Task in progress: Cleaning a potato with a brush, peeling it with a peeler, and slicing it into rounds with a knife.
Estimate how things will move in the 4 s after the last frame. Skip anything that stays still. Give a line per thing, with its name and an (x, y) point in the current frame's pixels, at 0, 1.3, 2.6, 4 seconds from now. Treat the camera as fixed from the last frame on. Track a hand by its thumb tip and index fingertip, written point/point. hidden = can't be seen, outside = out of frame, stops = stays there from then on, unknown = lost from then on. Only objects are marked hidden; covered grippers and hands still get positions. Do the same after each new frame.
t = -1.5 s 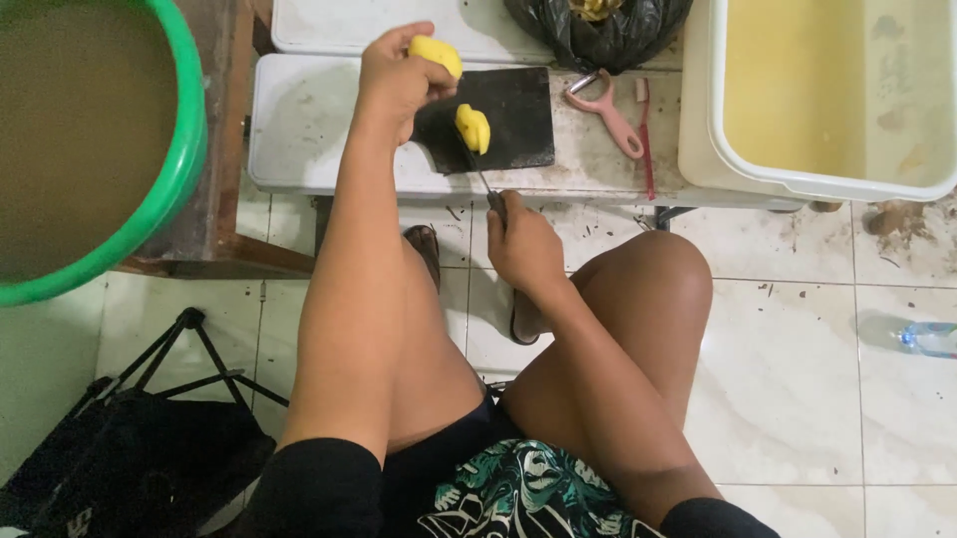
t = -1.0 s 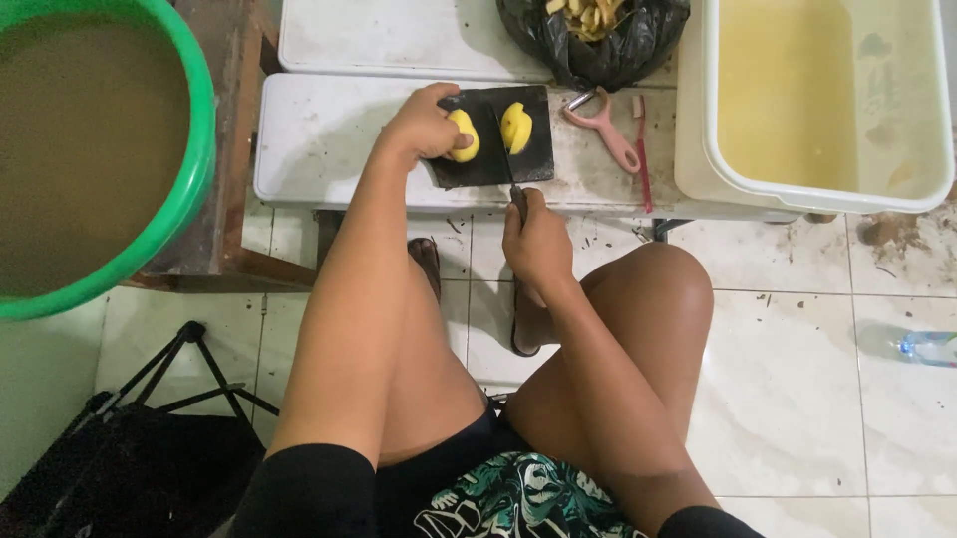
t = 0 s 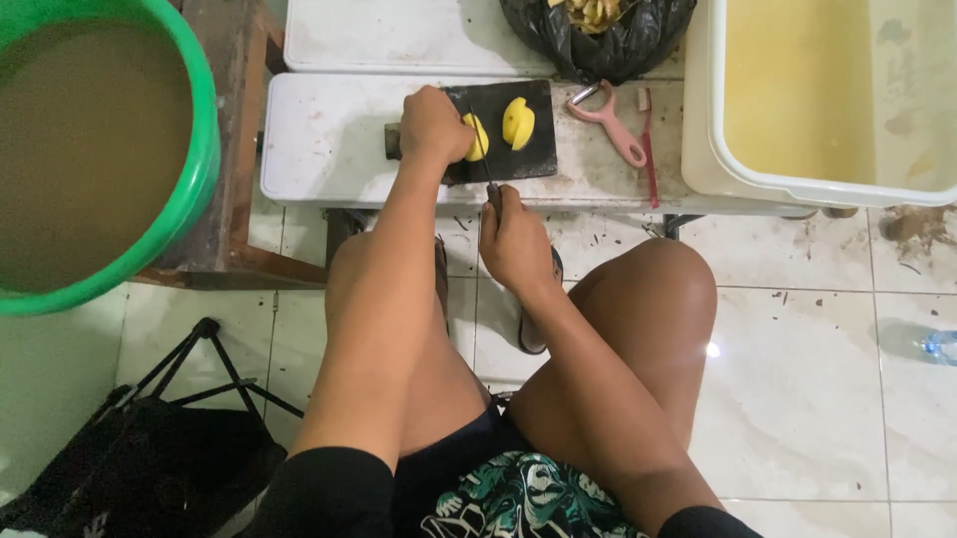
dark-handled kitchen knife: (487, 173) (489, 190) (495, 57) (464, 55)
left hand: (463, 133)/(457, 135) (463, 137)/(455, 132) (509, 74)/(506, 107) (460, 70)/(461, 97)
right hand: (490, 208)/(496, 210) (494, 234)/(500, 239) (493, 111)/(500, 74) unknown

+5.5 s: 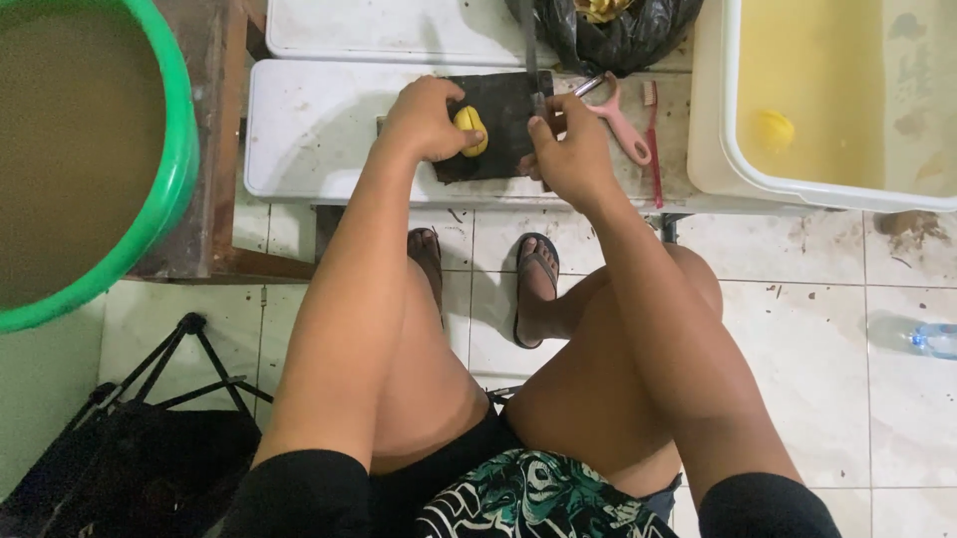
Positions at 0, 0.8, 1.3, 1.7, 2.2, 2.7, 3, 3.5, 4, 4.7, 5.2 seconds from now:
dark-handled kitchen knife: (534, 78) (523, 83) (528, 86) (533, 86) (482, 73) (538, 68) (508, 75) (530, 112) (488, 177) stops
peeled potato half: (470, 130) (495, 130) (496, 131) (489, 130) (455, 136) (469, 118) (469, 120) (474, 133) stops
yellow potato slice: hidden hidden hidden (505, 124) (486, 121) (537, 89) (538, 97) (540, 112) stops
left hand: (486, 135)/(466, 98) (496, 116)/(470, 116) (511, 152)/(493, 130) (484, 148)/(485, 127) (456, 136)/(443, 104) (472, 135)/(466, 109) (471, 136)/(470, 114) (460, 121)/(469, 125) (463, 122)/(452, 136) stops
right hand: (536, 116)/(540, 113) (533, 118)/(539, 107) (539, 117)/(545, 107) (542, 117)/(549, 111) (485, 128)/(511, 114) (538, 106)/(555, 85) (521, 113)/(538, 98) (533, 144)/(534, 134) (488, 211)/(495, 185) stops

